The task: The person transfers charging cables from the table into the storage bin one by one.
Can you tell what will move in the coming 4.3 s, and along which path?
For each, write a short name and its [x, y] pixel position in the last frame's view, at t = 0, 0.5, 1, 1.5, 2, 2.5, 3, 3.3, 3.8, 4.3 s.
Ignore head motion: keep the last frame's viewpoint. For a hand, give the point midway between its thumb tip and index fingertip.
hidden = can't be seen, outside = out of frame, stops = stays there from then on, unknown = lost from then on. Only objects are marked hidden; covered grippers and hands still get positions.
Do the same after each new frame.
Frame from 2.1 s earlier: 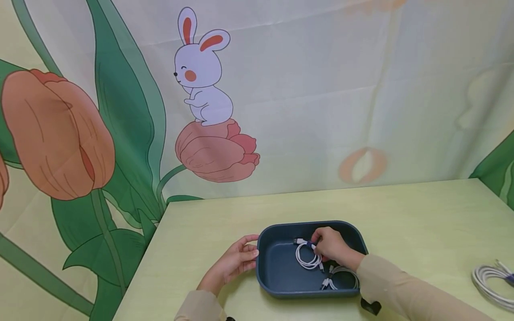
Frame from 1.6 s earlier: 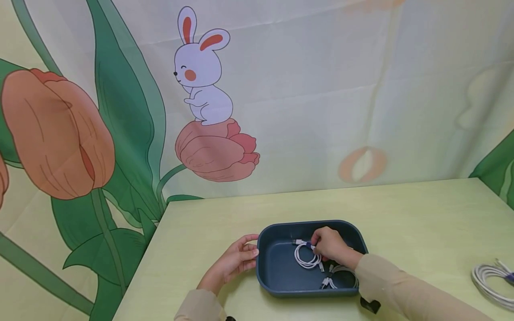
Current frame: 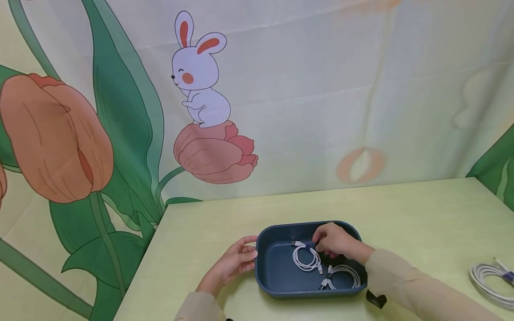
right hand: [303, 236] [307, 229] [317, 224] [330, 220] [343, 220] [354, 218] [365, 218] [372, 218] [384, 217] [398, 217]

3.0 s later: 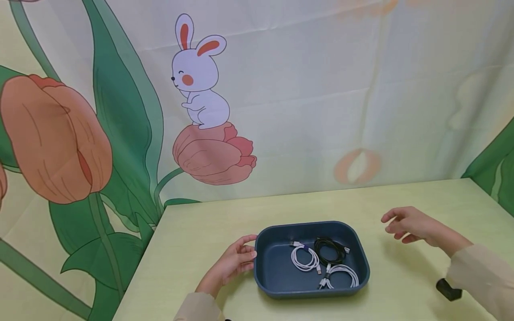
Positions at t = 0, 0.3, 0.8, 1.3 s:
right hand: [362, 218] [369, 218] [381, 217] [394, 217]

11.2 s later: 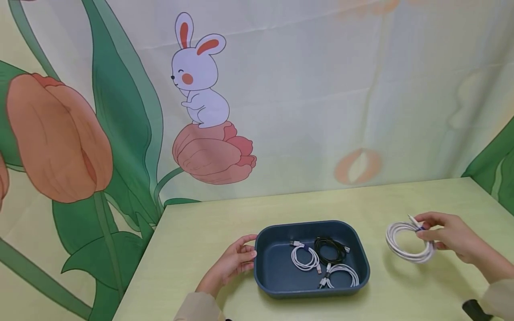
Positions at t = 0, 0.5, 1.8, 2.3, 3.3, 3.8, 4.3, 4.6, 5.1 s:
large coiled white cable: [410, 242] [396, 240] [360, 242] [348, 244] [328, 252] [319, 253] [317, 264] stops
right hand: [390, 219] [377, 217] [346, 219] [335, 221] [316, 228] [309, 229] [309, 235] [309, 236] [305, 236]

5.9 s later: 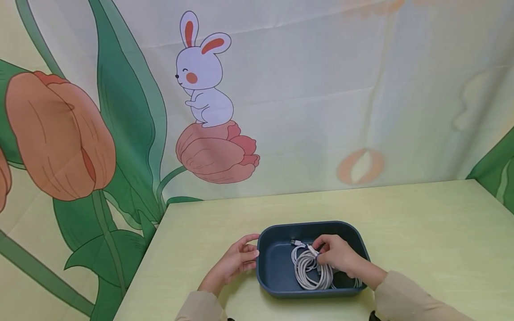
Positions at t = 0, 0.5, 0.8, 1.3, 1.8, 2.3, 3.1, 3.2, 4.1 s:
large coiled white cable: [313, 269] [304, 271] [298, 271] [291, 272] [285, 273] stops
right hand: [303, 244] [297, 245] [292, 246] [288, 249] [283, 250] [281, 250] [284, 252] [284, 252] [296, 236]

